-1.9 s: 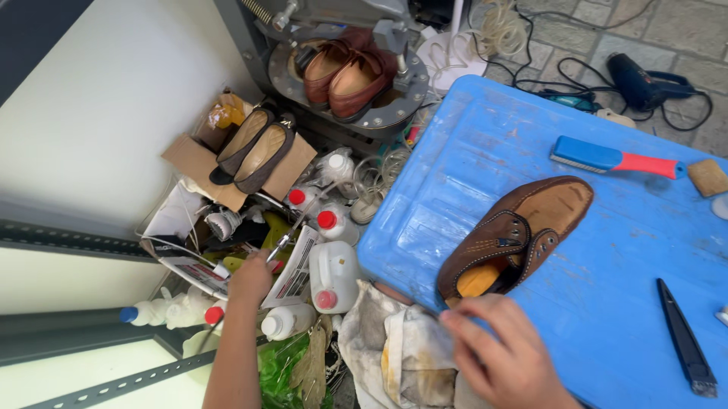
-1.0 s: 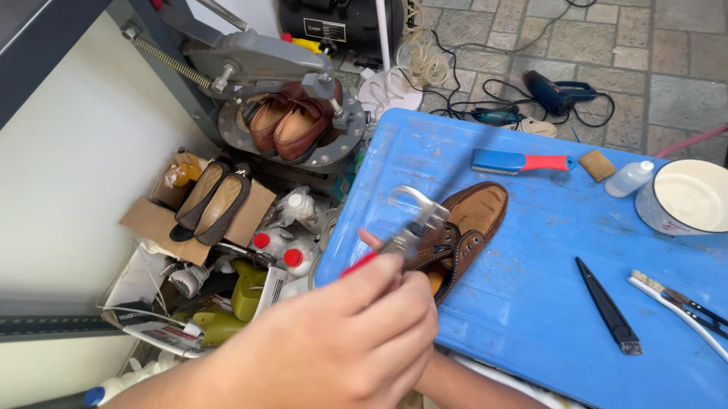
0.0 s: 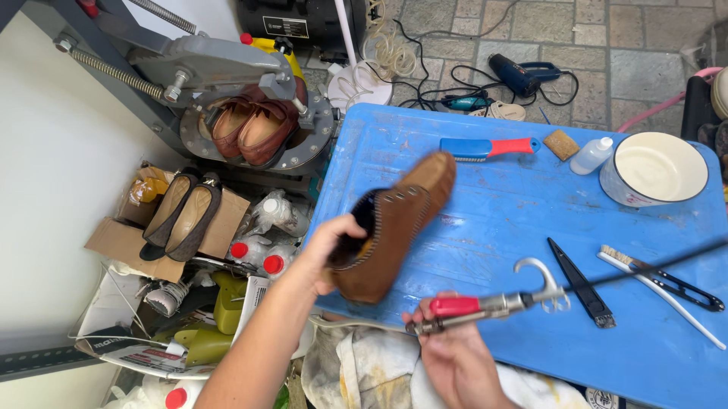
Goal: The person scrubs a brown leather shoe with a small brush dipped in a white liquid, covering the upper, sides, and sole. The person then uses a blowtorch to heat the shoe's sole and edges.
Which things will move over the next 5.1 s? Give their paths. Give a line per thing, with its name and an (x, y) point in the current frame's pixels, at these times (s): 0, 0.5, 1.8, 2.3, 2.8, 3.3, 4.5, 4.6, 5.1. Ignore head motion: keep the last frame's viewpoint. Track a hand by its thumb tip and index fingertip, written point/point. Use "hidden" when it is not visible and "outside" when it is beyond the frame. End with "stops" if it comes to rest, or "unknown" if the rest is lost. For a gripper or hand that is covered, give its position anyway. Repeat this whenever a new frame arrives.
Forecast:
brown leather boat shoe: (392, 231) (349, 157) (388, 139) (402, 125) (408, 121) (406, 122) (412, 119) stops
metal air blow gun with red trigger and long black nozzle: (495, 306) (502, 298) (504, 288) (435, 296) (424, 300) (414, 311) (410, 302) stops
left hand: (361, 228)/(383, 227) (304, 162)/(355, 159) (350, 140)/(386, 135) (381, 121)/(369, 104) (387, 120)/(375, 101) (384, 120)/(372, 102) (392, 128)/(380, 100) stops
right hand: (433, 335)/(438, 300) (437, 280)/(445, 240) (454, 292)/(458, 256) (408, 308)/(404, 324) (405, 310)/(402, 341) (392, 325)/(395, 353) (390, 314)/(393, 355) stops

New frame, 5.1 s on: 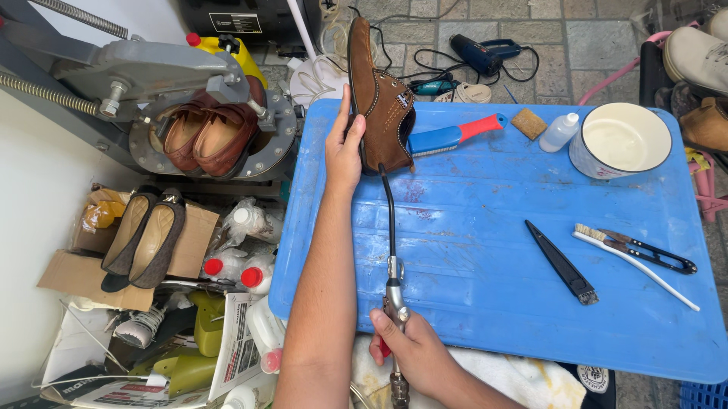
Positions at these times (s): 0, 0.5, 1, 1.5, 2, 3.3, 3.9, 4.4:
brown leather boat shoe: (380, 105) (376, 105) (376, 105) (380, 105) (381, 108) (365, 133) (333, 154) (343, 147)
metal air blow gun with red trigger and long black nozzle: (394, 297) (392, 296) (394, 294) (402, 282) (411, 270) (401, 240) (406, 246) (416, 241)
left hand: (361, 118)/(345, 88) (362, 118)/(344, 87) (364, 119)/(345, 88) (365, 123)/(348, 90) (363, 127)/(354, 93) (354, 146)/(342, 98) (329, 144)/(324, 108) (347, 127)/(325, 111)
right hand: (376, 312)/(381, 350) (372, 312)/(380, 353) (375, 310)/(382, 352) (383, 297)/(387, 334) (390, 287)/(391, 318) (386, 252)/(392, 280) (388, 267)/(378, 245) (398, 245)/(393, 241)

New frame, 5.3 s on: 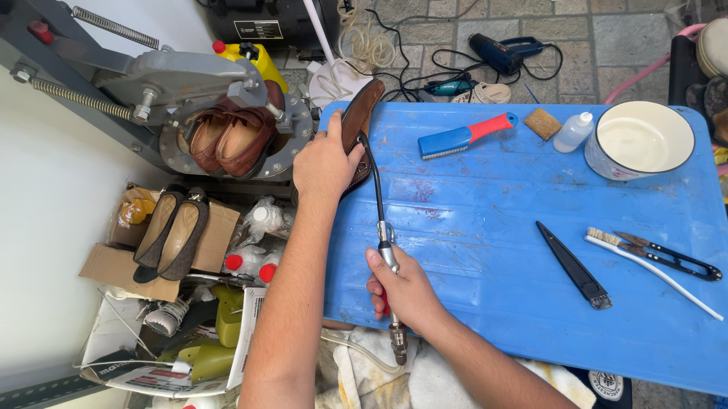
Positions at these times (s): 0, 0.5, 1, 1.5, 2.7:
metal air blow gun with red trigger and long black nozzle: (387, 251) (392, 239) (400, 222) (402, 223) (393, 246)
right hand: (368, 252)/(373, 271) (375, 238)/(379, 258) (381, 219)/(384, 242) (386, 217)/(386, 240) (374, 246)/(381, 268)

